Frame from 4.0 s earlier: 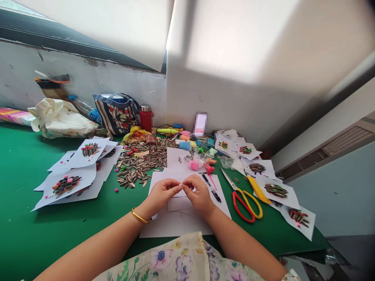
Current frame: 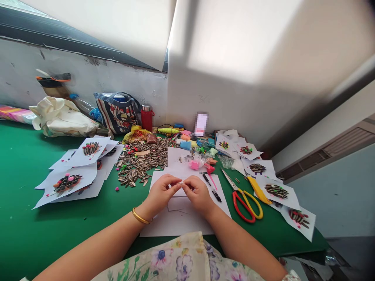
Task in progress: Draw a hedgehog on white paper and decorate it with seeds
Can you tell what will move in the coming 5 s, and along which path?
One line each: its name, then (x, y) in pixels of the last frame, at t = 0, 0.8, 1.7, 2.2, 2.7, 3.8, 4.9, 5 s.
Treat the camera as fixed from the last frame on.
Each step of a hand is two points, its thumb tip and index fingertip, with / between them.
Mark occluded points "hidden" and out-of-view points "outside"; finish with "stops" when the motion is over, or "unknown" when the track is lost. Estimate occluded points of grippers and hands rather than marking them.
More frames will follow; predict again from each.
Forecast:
small piece of white clay: (182, 184) (181, 184) (181, 184) (179, 186) (175, 190) (176, 187) stops
left hand: (181, 185)/(182, 183) (181, 184)/(182, 183) (180, 184)/(180, 187) (179, 185)/(178, 184) (175, 187)/(176, 187) (175, 186)/(176, 184) (175, 190)/(175, 188) (175, 189)/(175, 188)
right hand: (182, 185)/(182, 189) (181, 186)/(181, 186) (184, 184)/(183, 187) (182, 186)/(181, 189) (188, 181)/(184, 181) (187, 185)/(182, 184) (182, 189)/(175, 185) (183, 189)/(175, 184)

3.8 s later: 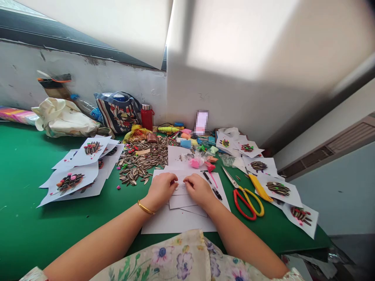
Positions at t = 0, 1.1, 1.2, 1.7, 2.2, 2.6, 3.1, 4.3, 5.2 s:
left hand: (176, 184)/(177, 182) (176, 188)/(175, 186) (176, 187)/(175, 186) (175, 188)/(175, 186) (175, 187)/(175, 186) (175, 188)/(174, 180) (174, 188)/(174, 181) (176, 191)/(174, 191) (176, 192)/(176, 190)
right hand: (187, 183)/(182, 182) (183, 187)/(175, 183) (183, 187)/(176, 182) (184, 187)/(177, 182) (185, 186)/(177, 181) (183, 189)/(175, 183) (184, 188)/(175, 182) (186, 189)/(177, 185) (186, 193)/(177, 187)

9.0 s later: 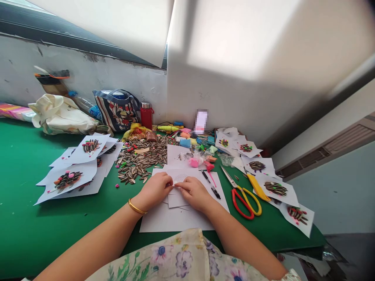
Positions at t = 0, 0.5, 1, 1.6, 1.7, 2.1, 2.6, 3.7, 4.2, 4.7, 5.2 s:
left hand: (172, 185)/(172, 187) (171, 185)/(171, 188) (171, 184)/(172, 185) (171, 187)/(171, 191) (171, 187)/(171, 191) (171, 185)/(172, 187) (170, 184)/(172, 187) (169, 184)/(169, 188) (168, 180)/(168, 182) (171, 178)/(170, 182) (171, 176)/(169, 178)
right hand: (181, 189)/(175, 186) (182, 189)/(175, 184) (183, 190)/(174, 184) (183, 190)/(175, 184) (183, 190)/(175, 184) (183, 191)/(174, 184) (183, 191)/(174, 186) (183, 191)/(173, 186) (183, 191)/(174, 186) (182, 190)/(174, 183) (184, 176)/(179, 168)

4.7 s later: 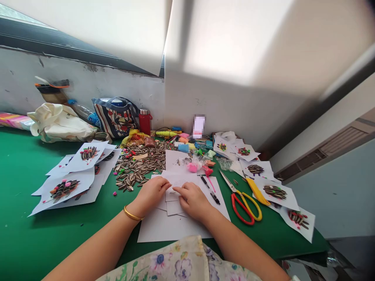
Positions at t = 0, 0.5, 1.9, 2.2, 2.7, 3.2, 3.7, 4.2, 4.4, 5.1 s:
white paper card with hedgehog drawing: (180, 188) (180, 188) (180, 188) (180, 188) (180, 188) (180, 188) (182, 188) (180, 177) (183, 167) (183, 170)
small piece of white clay: (172, 192) (172, 192) (172, 192) (172, 192) (172, 192) (172, 192) (172, 192) (170, 182) (172, 171) (172, 171)
left hand: (169, 184)/(169, 188) (169, 182)/(167, 184) (172, 176)/(173, 176) (173, 177)/(174, 177) (172, 182)/(173, 181) (168, 187)/(168, 178) (166, 184)/(167, 179) (162, 165)/(162, 166) (160, 158)/(161, 161) (164, 164)/(166, 165)
right hand: (181, 197)/(173, 189) (183, 182)/(177, 174) (182, 175)/(179, 173) (181, 177)/(177, 175) (178, 181)/(175, 180) (204, 167)/(202, 159) (192, 172)/(189, 165) (189, 171)/(186, 167) (192, 164)/(189, 162) (192, 166)/(190, 164)

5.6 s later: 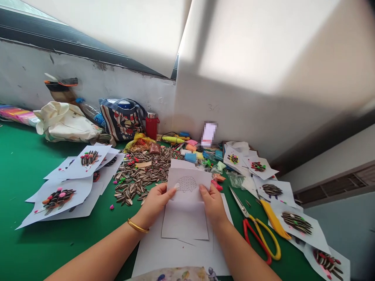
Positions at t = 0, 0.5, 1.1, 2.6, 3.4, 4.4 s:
white paper card with hedgehog drawing: (189, 185) (189, 194) (188, 194) stops
small piece of white clay: (177, 187) (176, 189) (175, 190) (172, 195) stops
right hand: (201, 185)/(197, 180) (200, 186)/(196, 182) (199, 187)/(195, 183) (196, 190)/(191, 186) (198, 188)/(194, 182) (195, 191)/(191, 186)

